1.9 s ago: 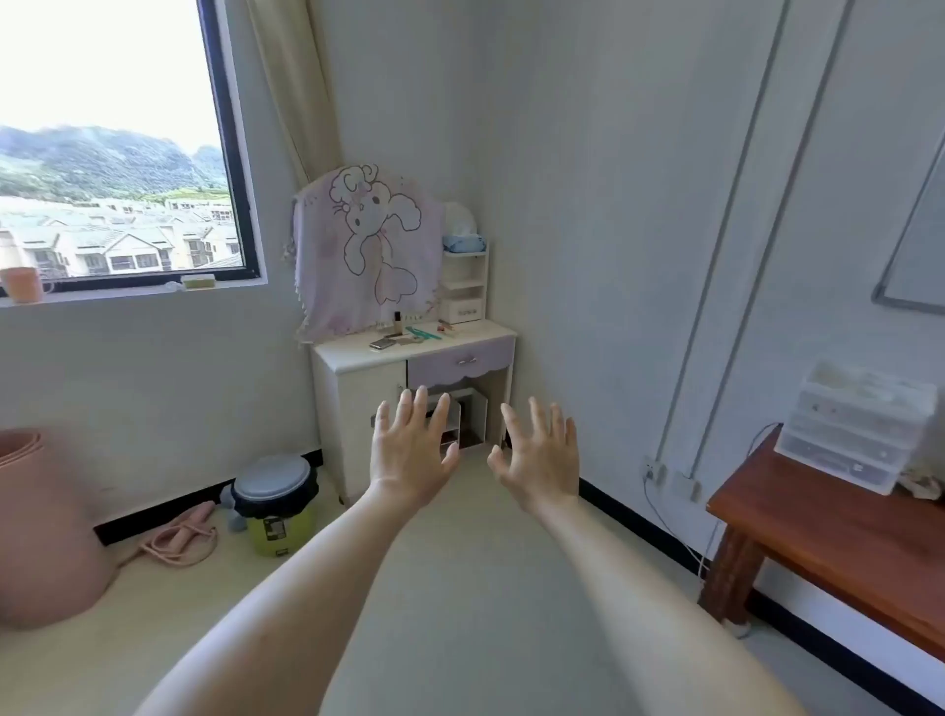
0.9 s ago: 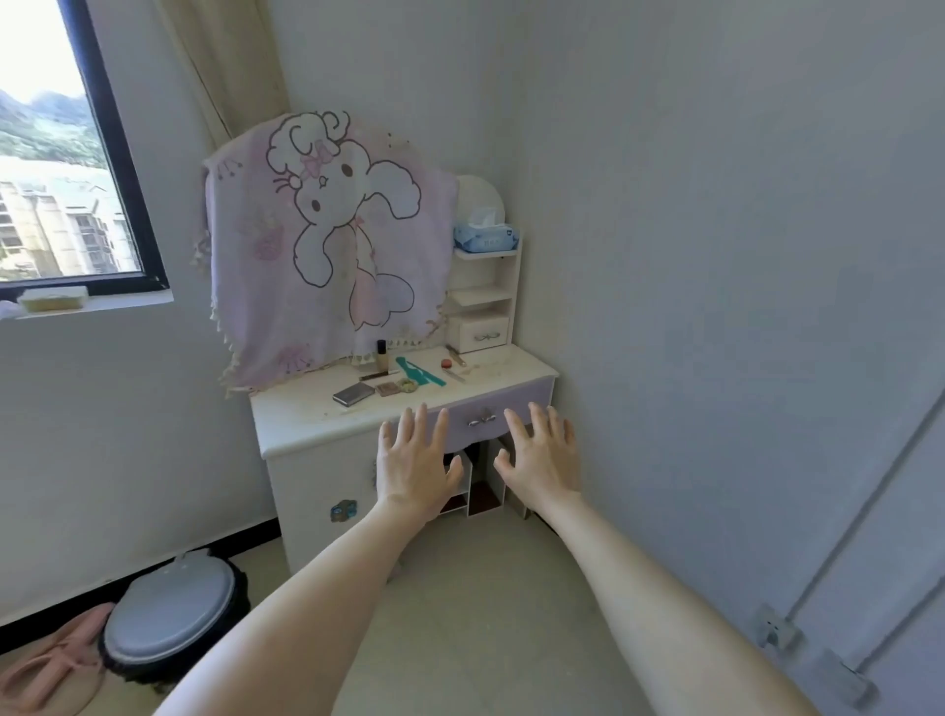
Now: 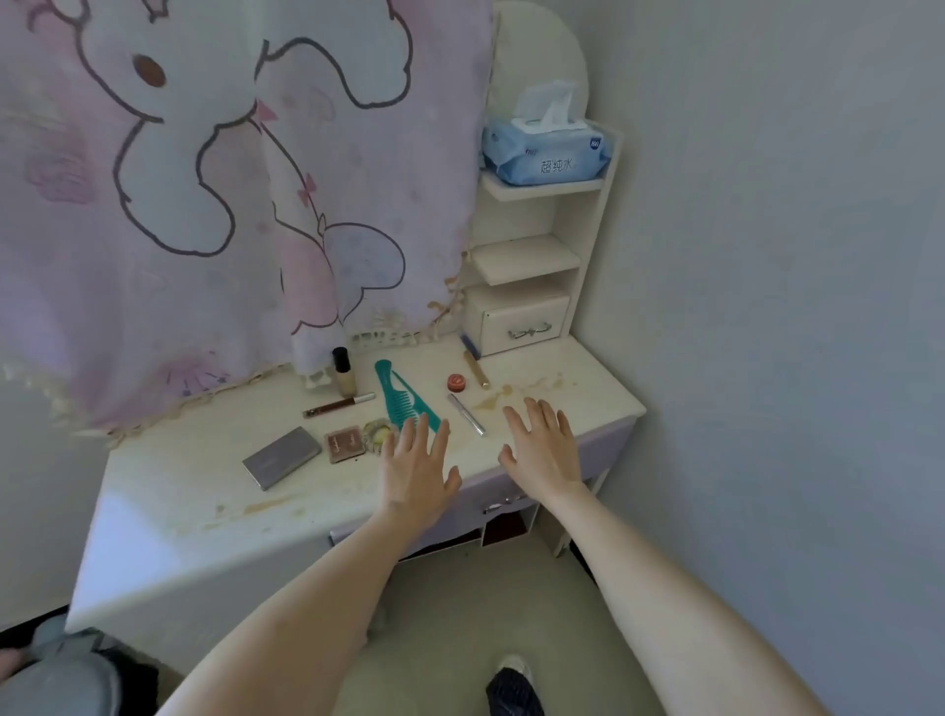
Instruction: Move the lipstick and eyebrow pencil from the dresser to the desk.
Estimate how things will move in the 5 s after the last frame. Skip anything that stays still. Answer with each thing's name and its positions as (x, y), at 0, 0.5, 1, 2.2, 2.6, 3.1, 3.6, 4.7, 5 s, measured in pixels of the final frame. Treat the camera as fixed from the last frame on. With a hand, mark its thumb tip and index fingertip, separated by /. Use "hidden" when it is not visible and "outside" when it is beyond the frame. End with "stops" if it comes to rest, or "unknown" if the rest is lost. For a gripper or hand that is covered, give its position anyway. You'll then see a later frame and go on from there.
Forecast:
slim silver-white cosmetic pencil: (465, 413) (465, 413) hidden (437, 375) (435, 371) (435, 369) (476, 348) hidden hidden
gold cosmetic tube: (477, 369) (477, 369) (469, 355) (464, 370) (452, 368) (449, 363) (501, 351) hidden hidden
blue cosmetic pen: (470, 347) (470, 347) (470, 347) (470, 347) (447, 361) (445, 359) hidden hidden hidden
left hand: (458, 457)/(443, 410) (475, 410)/(453, 386) (455, 399)/(447, 398) (449, 395)/(439, 388) (443, 372)/(432, 380) (432, 374)/(423, 373) (469, 350)/(460, 350) unknown
right hand: (504, 443)/(507, 403) (496, 390)/(488, 371) (478, 397)/(467, 380) (476, 382)/(459, 369) (477, 395)/(463, 372) (470, 393)/(464, 374) (501, 353)/(510, 355) unknown

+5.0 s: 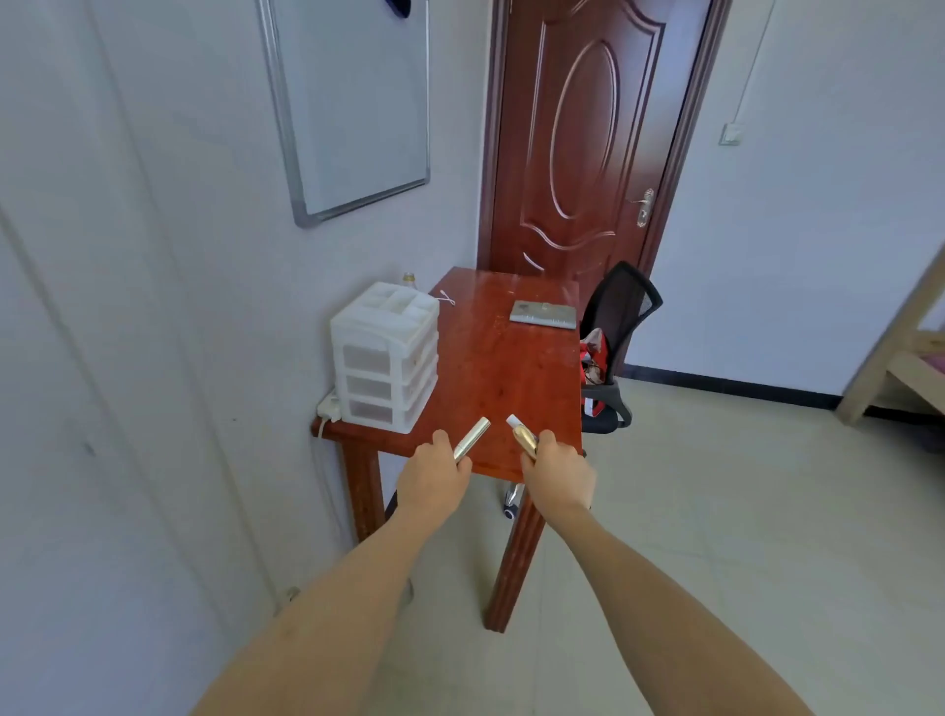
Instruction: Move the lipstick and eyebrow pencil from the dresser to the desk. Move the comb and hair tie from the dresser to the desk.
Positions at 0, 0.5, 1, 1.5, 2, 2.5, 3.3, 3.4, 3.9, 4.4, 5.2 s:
slim silver-white cosmetic pencil: (468, 440) (482, 384) (481, 379) (480, 380) (478, 378) (478, 376) (478, 376) (478, 377) (480, 377) stops
gold cosmetic tube: (527, 441) (522, 393) (502, 392) (495, 392) (498, 390) (498, 397) (485, 404) (485, 402) (486, 387) (486, 391) hidden
blue cosmetic pen: (515, 424) (515, 376) (501, 380) (489, 380) (494, 374) (498, 382) (490, 383) (490, 383) (492, 374) stops
left hand: (459, 453)/(444, 453) (478, 393)/(468, 390) (479, 389)/(469, 383) (477, 392)/(471, 388) (482, 387)/(461, 371) (469, 401)/(472, 382) (486, 416)/(482, 389) (488, 413)/(481, 393) (469, 403)/(483, 384) (475, 400)/(479, 391) (358, 295)/(319, 291)
right hand: (527, 449)/(539, 451) (523, 394)/(532, 400) (504, 396)/(510, 396) (489, 409)/(498, 398) (498, 391)/(502, 390) (498, 417)/(503, 400) (484, 416)/(494, 414) (485, 413)/(494, 416) (485, 392)/(487, 409) (490, 399)/(495, 394) (373, 303)/(361, 288)

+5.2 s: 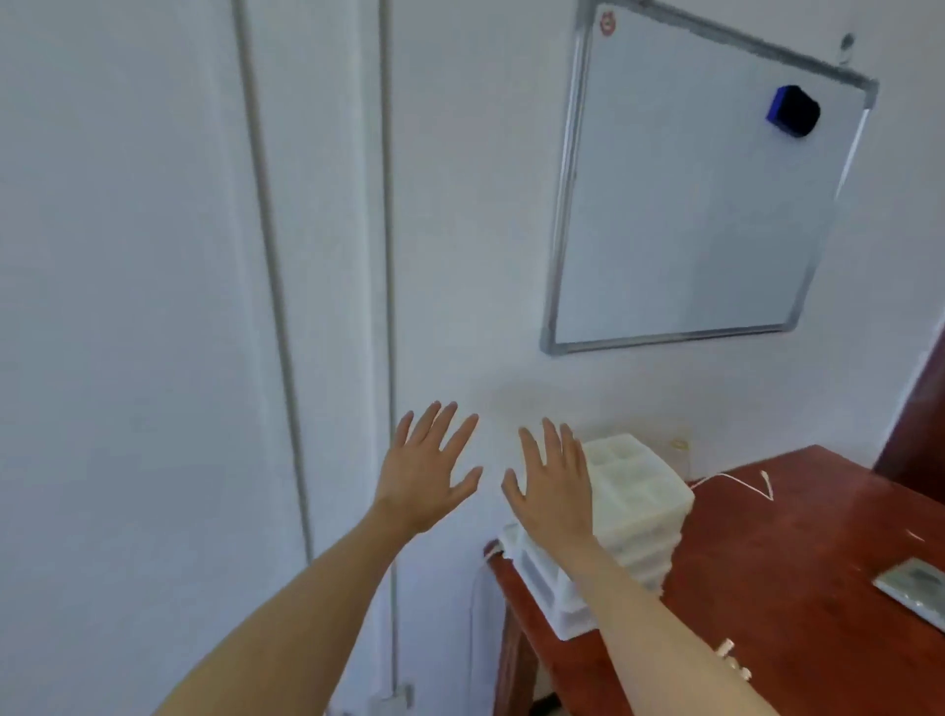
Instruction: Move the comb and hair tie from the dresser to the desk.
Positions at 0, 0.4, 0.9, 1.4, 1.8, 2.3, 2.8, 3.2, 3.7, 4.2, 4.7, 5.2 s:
left hand: (478, 457)/(464, 430) outside unknown
right hand: (511, 469)/(524, 442) outside unknown

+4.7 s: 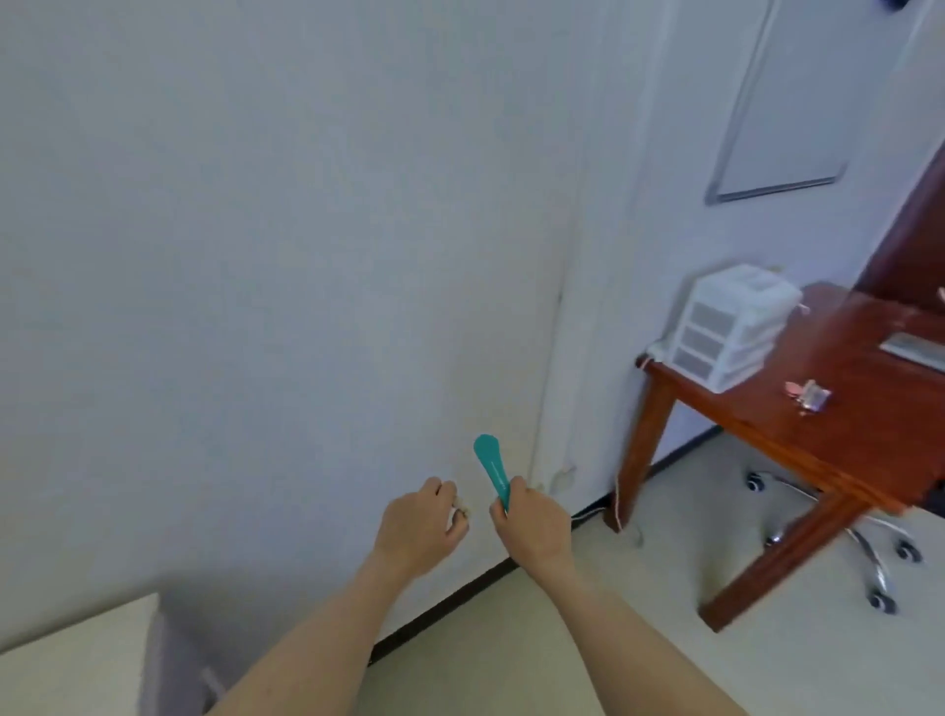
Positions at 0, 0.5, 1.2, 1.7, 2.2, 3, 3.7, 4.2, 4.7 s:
teal comb set: (499, 480) (802, 396) (910, 402) (902, 421) (897, 450) (890, 447) (860, 436) stops
beige scrunchie hair tie: (458, 512) (765, 394) (871, 375) (880, 396) (872, 428) (848, 420) (835, 410) (851, 394) (869, 374)
left hand: (463, 513)/(448, 509) (769, 390)/(744, 390) (879, 367)/(874, 364) (892, 387)/(885, 387) (862, 421)/(865, 416) (839, 419)/(872, 416) (852, 421)/(860, 422) (858, 412)/(867, 400) (862, 350)/(848, 343)
right hand: (493, 492)/(510, 493) (800, 400)/(819, 410) (899, 384)/(917, 399) (900, 401)/(916, 412) (893, 428)/(903, 437) (888, 429)/(909, 429) (875, 417)/(869, 440) (876, 421)/(899, 417) (894, 368)/(910, 356)

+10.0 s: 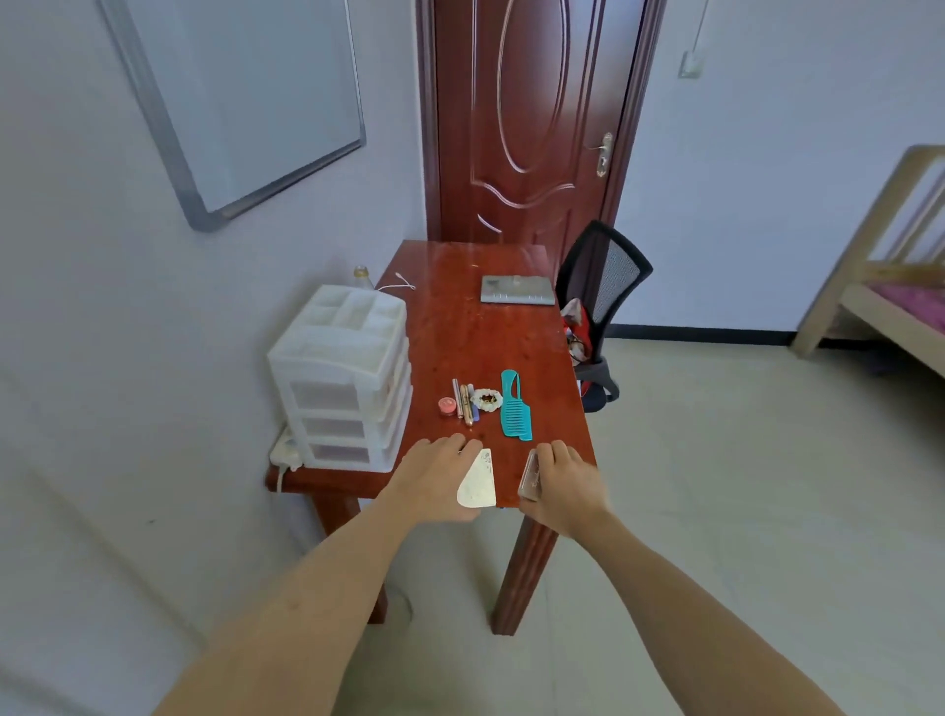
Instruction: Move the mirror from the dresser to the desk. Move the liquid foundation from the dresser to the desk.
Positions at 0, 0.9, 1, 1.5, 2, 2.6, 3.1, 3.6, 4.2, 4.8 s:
rectangular silver mirror: (474, 481) (458, 446) (458, 443) (441, 434) (437, 422) (444, 424) (444, 424) hidden hidden hidden
small pink makeup compact: (530, 475) (477, 450) (477, 448) (484, 444) (480, 432) (481, 432) (481, 432) hidden hidden hidden
left hand: (493, 498)/(488, 436) (461, 464)/(458, 432) (462, 462)/(458, 430) (449, 468)/(456, 450) (454, 445)/(452, 445) (490, 345)/(491, 320) (442, 299)/(431, 271) (106, 521)/(45, 455) unknown
right hand: (506, 492)/(529, 446) (466, 467)/(475, 429) (464, 465)/(475, 427) (486, 468)/(484, 456) (475, 456)/(480, 450) (502, 366)/(511, 341) (462, 298)/(452, 266) (193, 423)/(142, 365) unknown

